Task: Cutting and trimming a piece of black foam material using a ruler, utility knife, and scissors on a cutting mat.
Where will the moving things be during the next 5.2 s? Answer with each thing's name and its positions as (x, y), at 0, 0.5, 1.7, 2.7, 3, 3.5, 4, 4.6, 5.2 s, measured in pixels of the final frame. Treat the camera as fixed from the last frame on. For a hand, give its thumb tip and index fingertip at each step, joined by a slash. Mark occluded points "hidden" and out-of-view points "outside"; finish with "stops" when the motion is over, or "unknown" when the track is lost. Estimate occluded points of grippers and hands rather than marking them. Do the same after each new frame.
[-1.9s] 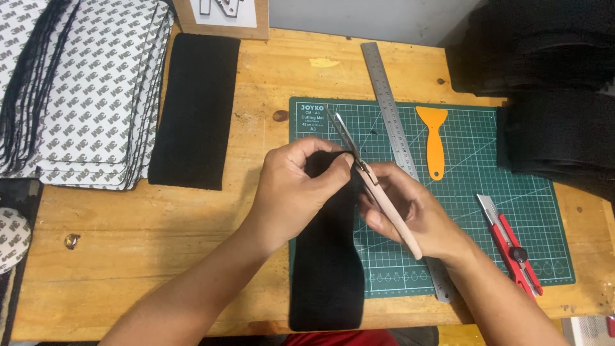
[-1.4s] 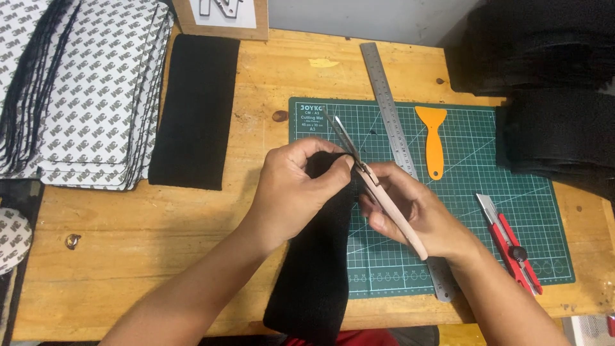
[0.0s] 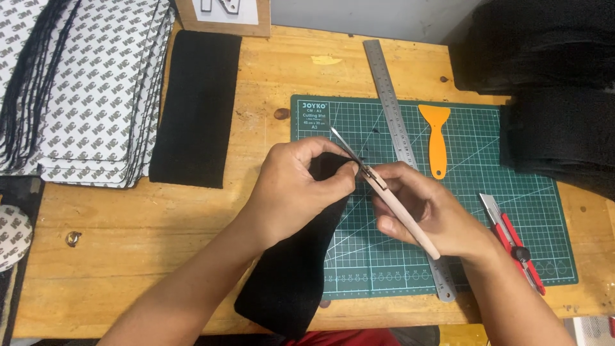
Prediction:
pink-handled scissors: (373, 177) (396, 162) (375, 174) (376, 179) (376, 178) (391, 160) (387, 164) (402, 147) (433, 128)
black foam strip with rounded corners: (298, 248) (303, 242) (311, 238) (300, 246) (299, 246) (304, 238) (314, 234) (346, 225) (362, 208)
left hand: (359, 162)/(357, 161) (354, 157)/(355, 152) (358, 161)/(358, 156) (361, 168)/(358, 166) (362, 166)/(358, 166) (351, 154)/(353, 150) (347, 152)/(350, 143) (341, 146)/(351, 128) (323, 145)/(329, 132)
right hand: (376, 226)/(363, 180) (393, 203)/(376, 180) (381, 218)/(366, 180) (385, 221)/(370, 182) (380, 220)/(366, 180) (392, 199)/(377, 174) (391, 205)/(378, 176) (378, 197)/(379, 161) (393, 169)/(410, 136)

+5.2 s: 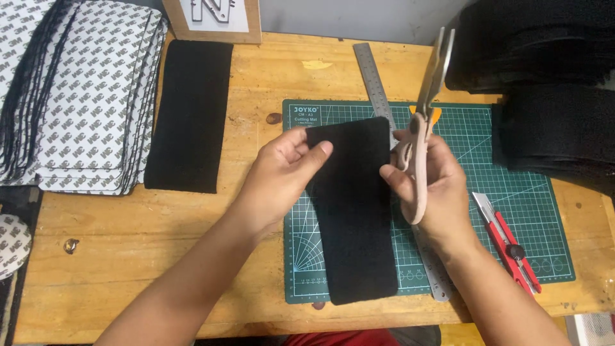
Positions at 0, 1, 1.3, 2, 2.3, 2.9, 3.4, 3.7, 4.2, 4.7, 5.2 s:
pink-handled scissors: (421, 129) (390, 144) (373, 155) (364, 165) (363, 166) (362, 168) (360, 169) (357, 170) stops
black foam strip with rounded corners: (354, 210) (309, 216) (308, 220) (300, 217) (299, 218) (297, 219) (296, 220) (295, 221) (297, 222) stops
left hand: (313, 148)/(320, 135) (327, 145)/(334, 143) (328, 151)/(334, 148) (328, 145)/(335, 142) (331, 148)/(336, 145) (328, 151)/(335, 149) (328, 153)/(337, 152) (330, 152)/(335, 154) (330, 151)/(332, 152) (332, 154)/(333, 155) (335, 156)/(337, 161)
right hand: (383, 170)/(400, 137) (364, 189)/(375, 152) (357, 198)/(363, 162) (363, 203)/(367, 156) (363, 201)/(365, 155) (364, 201)/(364, 158) (360, 204)/(361, 159) (359, 206)/(359, 162) (358, 214)/(353, 176) (359, 213)/(349, 179) (354, 216)/(346, 181)

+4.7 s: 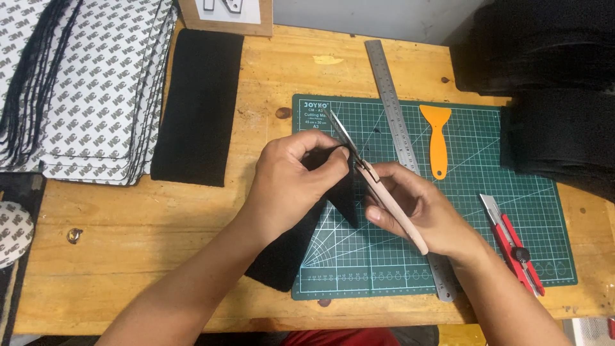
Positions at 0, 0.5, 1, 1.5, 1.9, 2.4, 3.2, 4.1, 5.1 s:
pink-handled scissors: (367, 171) (368, 171) (367, 171) (365, 171) (366, 171) (368, 173) (371, 179) (371, 183) (373, 184)
black foam strip with rounded corners: (309, 219) (312, 221) (311, 222) (310, 222) (308, 224) (304, 229) (299, 229) stops
left hand: (346, 150)/(347, 151) (350, 153)/(351, 158) (349, 152)/(352, 158) (347, 154)/(350, 160) (347, 156)/(350, 162) (351, 158)/(351, 163) (354, 167)/(353, 169) (356, 171)/(352, 172) (359, 173)/(351, 174)
right hand: (369, 212)/(360, 176) (365, 214)/(357, 179) (364, 213)/(356, 178) (363, 212)/(357, 178) (361, 213)/(356, 179) (368, 215)/(362, 178) (375, 221)/(368, 178) (375, 229)/(362, 187) (379, 229)/(366, 184)

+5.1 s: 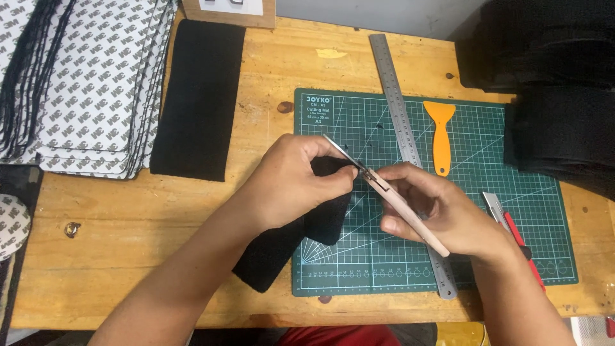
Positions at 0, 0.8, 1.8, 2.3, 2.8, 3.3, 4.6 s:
pink-handled scissors: (376, 181) (400, 149) (401, 138) (392, 145) (388, 162) (380, 168) (375, 167)
black foam strip with rounded corners: (299, 225) (311, 220) (325, 205) (321, 217) (301, 212) (299, 215) (303, 220)
left hand: (363, 169)/(354, 170) (363, 161)/(362, 162) (363, 160)/(354, 149) (358, 153)/(357, 148) (350, 138)/(347, 136) (348, 144)/(346, 140) (350, 148)/(355, 147)
right hand: (381, 226)/(368, 181) (381, 197)/(377, 158) (370, 187)/(381, 152) (365, 191)/(375, 150) (383, 209)/(375, 176) (379, 215)/(371, 176) (371, 210)/(367, 176)

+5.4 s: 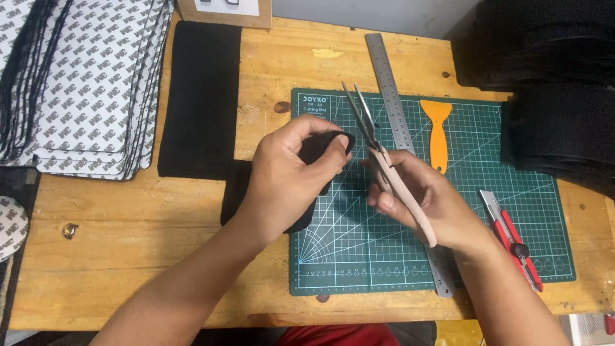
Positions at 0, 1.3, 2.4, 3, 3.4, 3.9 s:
pink-handled scissors: (381, 160) (376, 160) (374, 161) (385, 149) (405, 143) (450, 120)
black foam strip with rounded corners: (301, 213) (314, 210) (315, 210) (315, 211) (325, 206) (344, 190)
left hand: (346, 141)/(346, 141) (350, 144)/(348, 143) (352, 146)/(348, 147) (351, 145)/(350, 143) (358, 149)/(354, 134) (358, 154)/(357, 119)
right hand: (378, 202)/(370, 170) (372, 207)/(364, 168) (371, 205)/(364, 169) (377, 197)/(377, 170) (377, 187)/(388, 150) (407, 161)/(428, 126)

